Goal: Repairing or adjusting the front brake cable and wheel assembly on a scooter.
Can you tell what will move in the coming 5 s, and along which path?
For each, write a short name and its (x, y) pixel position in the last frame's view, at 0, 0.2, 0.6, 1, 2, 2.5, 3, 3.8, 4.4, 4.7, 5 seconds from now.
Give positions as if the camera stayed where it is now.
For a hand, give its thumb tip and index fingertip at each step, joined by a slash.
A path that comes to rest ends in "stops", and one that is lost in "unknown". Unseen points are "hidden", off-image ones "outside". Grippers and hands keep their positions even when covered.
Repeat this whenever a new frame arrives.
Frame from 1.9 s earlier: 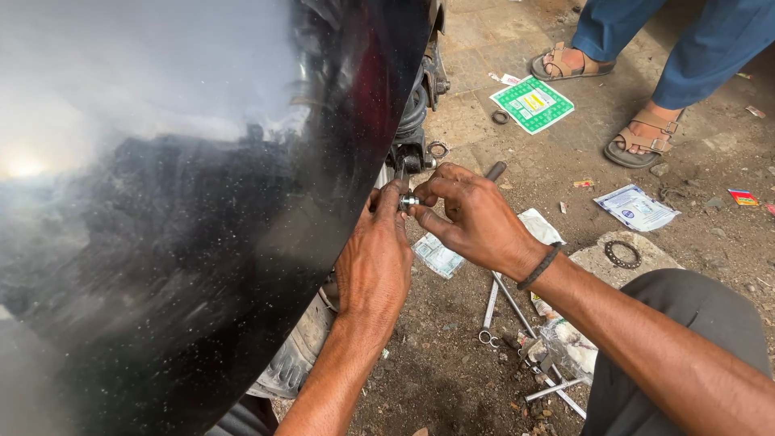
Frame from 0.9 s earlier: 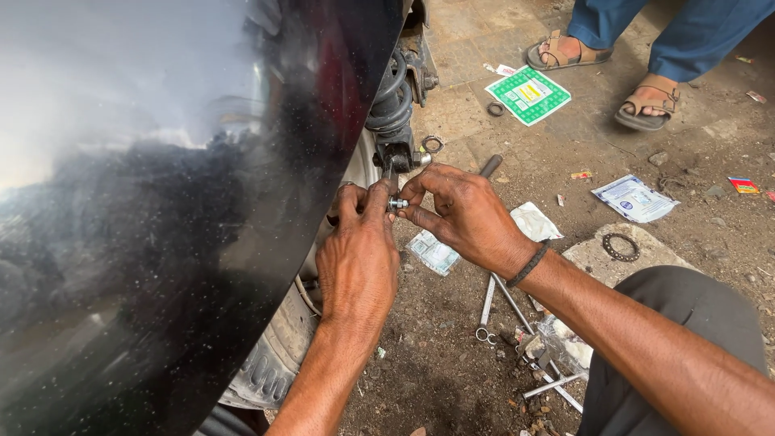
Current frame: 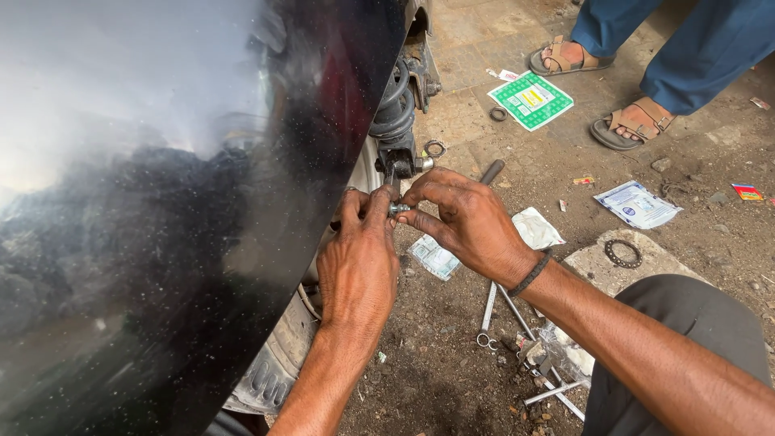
right hand: (405, 222)/(408, 202) (403, 225)/(409, 207) (399, 210)/(413, 209) (398, 199)/(415, 218) (401, 219)/(404, 209) (401, 218)/(406, 209) (398, 219)/(408, 212) (406, 230)/(406, 207) (398, 230)/(405, 211) (408, 222)/(405, 202) (409, 221)/(405, 203)

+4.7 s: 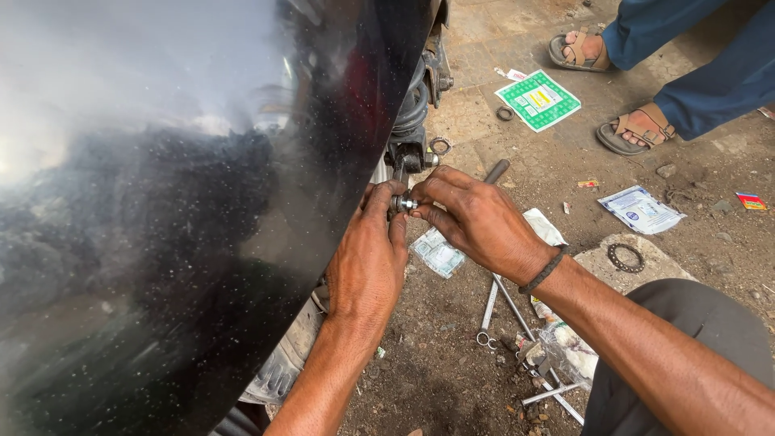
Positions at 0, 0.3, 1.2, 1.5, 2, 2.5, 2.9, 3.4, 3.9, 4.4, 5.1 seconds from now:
small silver bolt with nut: (404, 203) (408, 201) (421, 204) (420, 203) (418, 200) stops
left hand: (403, 217)/(397, 191) (407, 217)/(399, 187) (419, 223)/(410, 198) (421, 216)/(420, 199) (421, 211)/(418, 194) (415, 211)/(406, 191) (417, 211)/(408, 185) (397, 218)/(405, 189) (408, 216)/(409, 189) (412, 211)/(395, 176) (410, 213)/(403, 186)
right hand: (422, 216)/(419, 196) (422, 215)/(419, 197) (443, 209)/(435, 167) (504, 153)/(502, 135) (498, 176)/(488, 156) (428, 206)/(422, 199) (419, 203)/(417, 201) (426, 206)/(421, 200) (436, 193)/(430, 179) (425, 203)/(423, 200) (420, 201)/(423, 204)

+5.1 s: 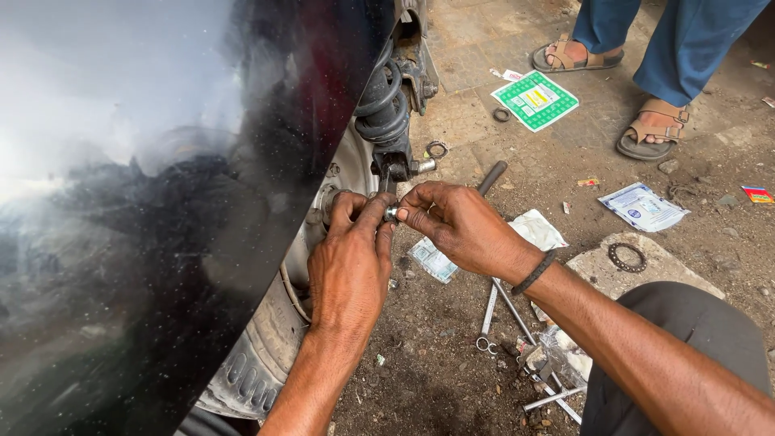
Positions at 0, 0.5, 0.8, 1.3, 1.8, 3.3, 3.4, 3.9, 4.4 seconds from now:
left hand: (390, 229)/(383, 201) (389, 230)/(379, 200) (388, 227)/(381, 199) (389, 229)/(378, 204) (386, 233)/(374, 208) (385, 235)/(372, 208) (385, 234)/(372, 207) (388, 234)/(367, 225) (385, 236)/(369, 221)
right hand: (398, 216)/(405, 218) (396, 217)/(408, 217) (399, 226)/(410, 210) (397, 221)/(404, 213) (396, 232)/(398, 214) (397, 231)/(398, 212) (397, 227)/(398, 212) (395, 237)/(397, 200) (397, 230)/(408, 210)

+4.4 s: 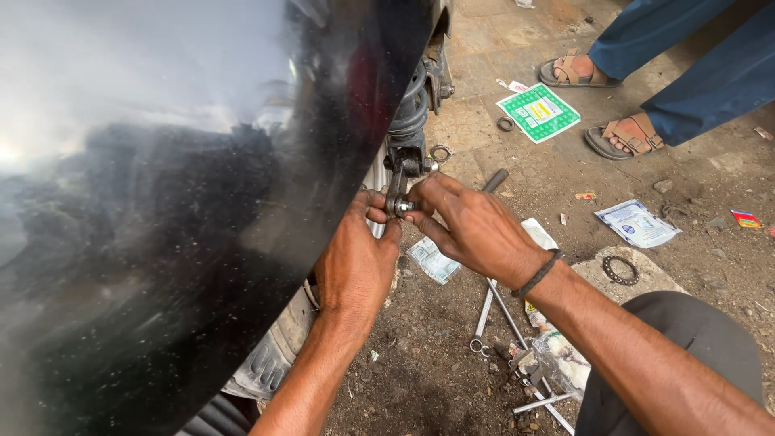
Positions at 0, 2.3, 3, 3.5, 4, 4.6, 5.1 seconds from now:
small silver bolt with nut: (403, 206) (597, 120) (497, 268) (444, 347) (267, 309) (267, 318) (262, 322)
left hand: (399, 225)/(384, 209) outside/(87, 399) outside/(603, 365) (306, 378)/(319, 365) (248, 343)/(247, 309) (217, 322)/(271, 359) (222, 336)/(263, 363)
right hand: (412, 220)/(423, 202) (612, 132)/(592, 100) unknown

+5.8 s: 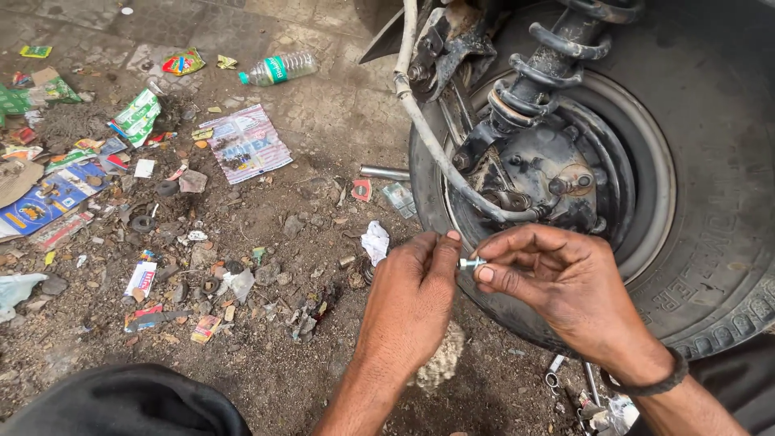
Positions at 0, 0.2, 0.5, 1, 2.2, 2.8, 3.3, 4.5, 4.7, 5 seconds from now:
small silver bolt with nut: (472, 263) (482, 254) (482, 254) (487, 254) (488, 263) (490, 263) (481, 246) (489, 258) (510, 248) (504, 250)
left hand: (452, 236)/(452, 278) (461, 247)/(465, 291) (462, 236)/(461, 283) (465, 245)/(469, 288) (459, 260)/(484, 289) (490, 275)/(497, 278) (487, 260)/(494, 239) (476, 243)/(459, 251) (477, 250)/(465, 255) (489, 259)/(480, 267)
right hand: (491, 275)/(486, 255) (494, 271)/(489, 249) (496, 271)/(491, 249) (497, 271)/(493, 249) (500, 278)/(494, 258) (497, 258)/(502, 265) (498, 249)/(492, 275) (511, 247)/(487, 270) (530, 245)/(506, 265) (506, 251)/(491, 274)

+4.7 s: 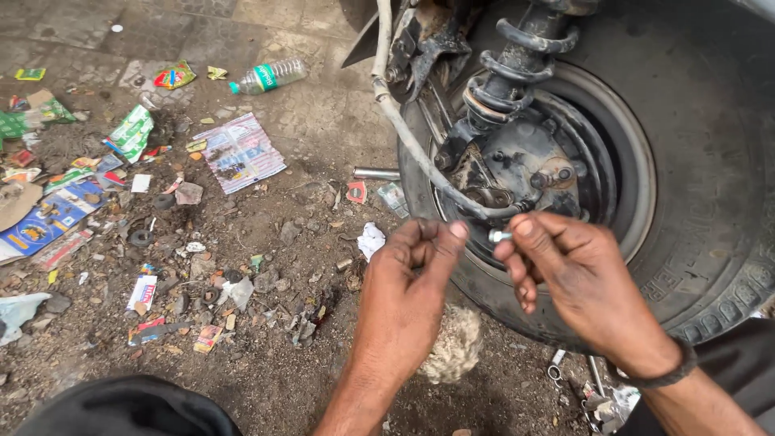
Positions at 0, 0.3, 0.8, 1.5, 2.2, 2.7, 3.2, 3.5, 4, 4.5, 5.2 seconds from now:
small silver bolt with nut: (499, 236) (493, 239) (483, 244) (484, 241) (486, 243) (476, 249) (470, 257) (472, 260) stops
left hand: (463, 241)/(453, 247) (476, 249)/(468, 257) (469, 249)/(465, 251) (476, 246)/(473, 233) (474, 242)/(456, 244) (462, 239)/(453, 254) (455, 247)/(445, 262) stops
right hand: (519, 232)/(496, 254) (495, 240)/(482, 264) (512, 238)/(488, 258) (497, 229)/(489, 266) (499, 236)/(491, 275) (486, 245)/(492, 281) (474, 288)/(458, 253) (470, 291)/(458, 257) (472, 287)/(462, 251) (474, 296)/(467, 259) (466, 296)/(469, 257)

